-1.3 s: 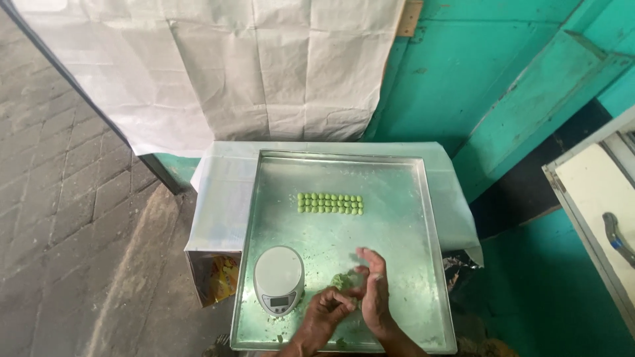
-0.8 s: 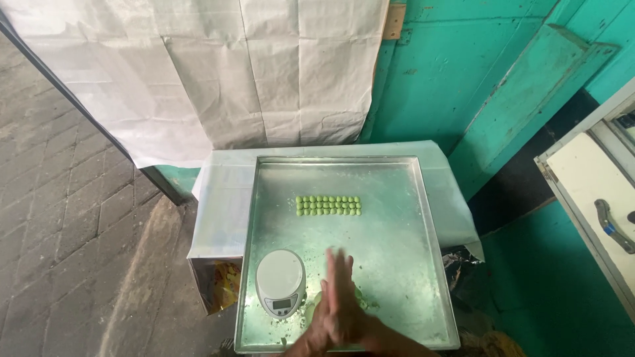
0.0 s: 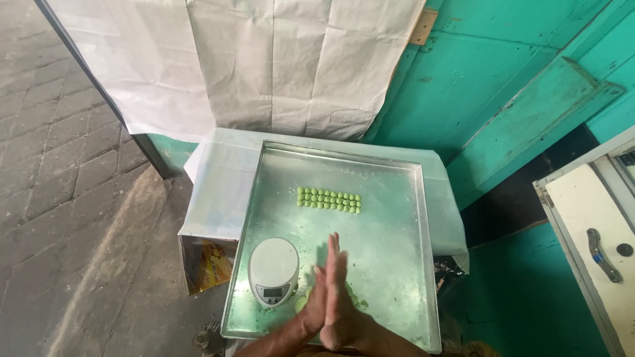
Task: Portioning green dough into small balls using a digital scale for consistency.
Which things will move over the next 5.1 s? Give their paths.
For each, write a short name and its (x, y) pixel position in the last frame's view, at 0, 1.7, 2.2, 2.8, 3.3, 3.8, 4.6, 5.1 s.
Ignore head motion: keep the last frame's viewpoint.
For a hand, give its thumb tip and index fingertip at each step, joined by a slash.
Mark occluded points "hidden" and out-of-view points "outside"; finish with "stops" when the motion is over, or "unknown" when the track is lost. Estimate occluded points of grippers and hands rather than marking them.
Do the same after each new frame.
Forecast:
left hand: (319, 272)/(326, 241) (303, 279)/(319, 236) (315, 273)/(329, 229) (333, 268)/(335, 231) (357, 280)/(347, 251) (337, 275)/(337, 240) (329, 249)/(342, 229) (340, 280)/(342, 245)
right hand: (331, 315)/(344, 261) (336, 303)/(345, 253) (345, 277)/(360, 237) (344, 302)/(348, 249) (334, 278)/(349, 240) (324, 264)/(351, 237) (338, 302)/(354, 255) (346, 285)/(353, 243)

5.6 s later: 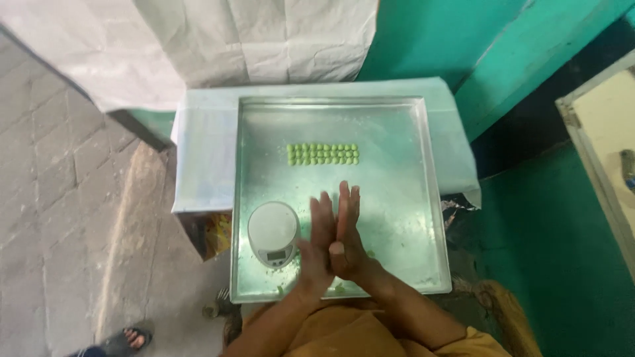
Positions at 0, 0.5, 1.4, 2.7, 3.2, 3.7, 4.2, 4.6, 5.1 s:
small green dough ball: hidden hidden hidden hidden (321, 208) (292, 172) stops
left hand: (301, 244)/(316, 201) (305, 235)/(315, 193) (296, 240)/(312, 192) (299, 216)/(315, 200) (271, 225)/(289, 206) (267, 235)/(283, 219) (270, 233)/(285, 219) (320, 251)/(320, 233) (328, 254)/(330, 245)
right hand: (335, 256)/(343, 206) (335, 256)/(345, 208) (321, 281)/(336, 227) (316, 259)/(311, 233) (321, 210)/(321, 204) (290, 174)/(292, 169) (289, 171)/(292, 170) (315, 193)/(317, 191) (347, 241)/(344, 235)

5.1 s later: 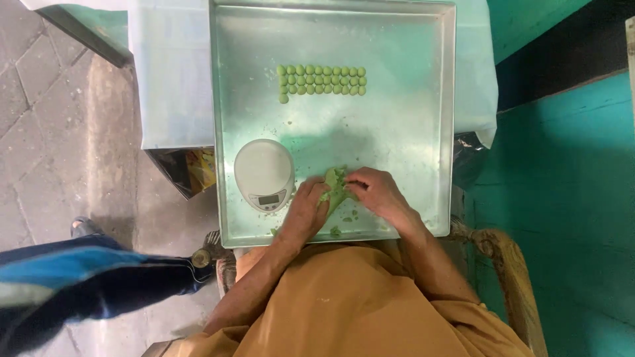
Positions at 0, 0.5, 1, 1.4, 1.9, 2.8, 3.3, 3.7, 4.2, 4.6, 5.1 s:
small green dough piece: hidden hidden hidden (338, 186) (330, 188) (263, 179) (263, 179) (305, 193) (333, 194) (340, 206) (358, 205)
left hand: (326, 197)/(329, 188) (321, 193)/(328, 184) (337, 202)/(337, 180) (335, 189)/(341, 183) (329, 189)/(331, 181) (268, 171)/(258, 152) (260, 182)/(255, 169) (315, 192)/(314, 192) (335, 198)/(334, 180) (335, 208)/(338, 202) (351, 209)/(348, 199)
right hand: (347, 184)/(344, 177) (335, 187)/(340, 184) (353, 183)/(353, 171) (339, 191)/(333, 189) (341, 188)/(339, 185) (364, 179)/(358, 175) (368, 176)/(362, 172) (322, 200)/(317, 189) (340, 185)/(337, 181) (338, 200)/(336, 187) (347, 202)/(346, 205)

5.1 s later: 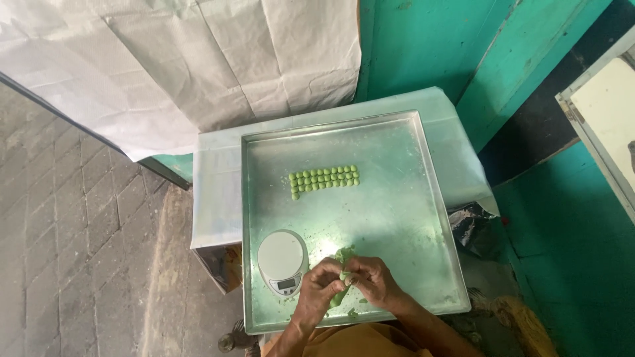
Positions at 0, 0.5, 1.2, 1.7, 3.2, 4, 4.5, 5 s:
small green dough piece: (344, 277) (332, 270) (316, 288) (320, 273) (334, 272) (324, 273) (324, 278) (330, 269)
left hand: (344, 282)/(345, 275) (331, 270)/(339, 267) (317, 280)/(327, 285) (327, 269)/(325, 273) (329, 266)/(338, 272) (326, 270)/(326, 272) (322, 268)/(331, 284) (328, 265)/(333, 275)
right hand: (345, 278)/(347, 282) (336, 277)/(337, 279) (330, 285)/(330, 280) (334, 274)/(330, 262) (344, 272)/(344, 252) (337, 270)/(330, 269) (339, 273)/(338, 260) (342, 268)/(340, 257)

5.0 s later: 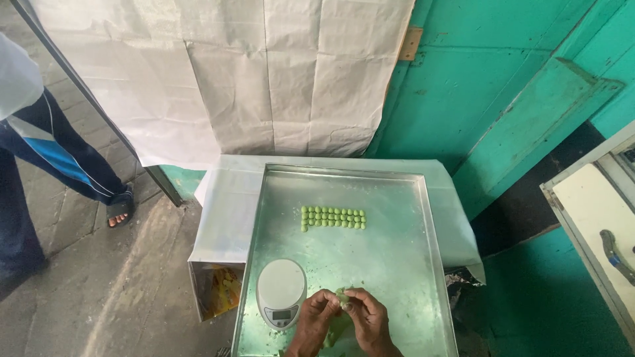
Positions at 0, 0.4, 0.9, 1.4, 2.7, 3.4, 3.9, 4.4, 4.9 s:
left hand: (338, 297)/(340, 309) (344, 307)/(345, 315) (353, 315)/(358, 306) (341, 305)/(343, 320) (340, 316)/(344, 303) (340, 307)/(342, 313) (343, 297)/(344, 308) (344, 305)/(344, 314) (337, 310)/(340, 321)
right hand: (347, 305)/(345, 294) (351, 304)/(346, 302) (359, 308)/(348, 319) (351, 311)/(346, 306) (347, 307)/(340, 304) (345, 305)/(342, 305) (350, 307)/(350, 296) (347, 310)/(345, 302) (343, 313)/(341, 302)

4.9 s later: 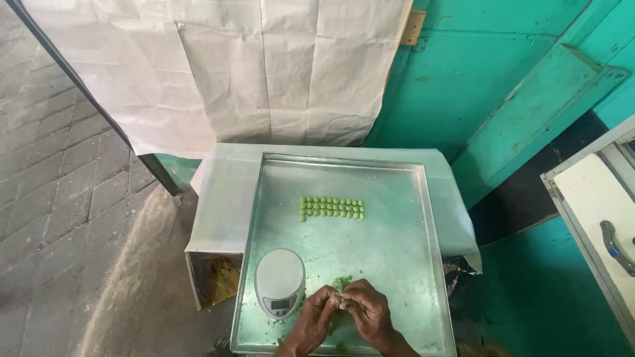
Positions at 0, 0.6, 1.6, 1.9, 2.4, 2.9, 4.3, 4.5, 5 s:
left hand: (337, 299)/(340, 310) (335, 303)/(344, 304) (339, 299)/(343, 300) (342, 292)/(344, 298) (338, 292)/(341, 299) (335, 290)/(336, 301) (344, 290)/(348, 289) (346, 292)/(348, 301) (348, 297)/(348, 289)

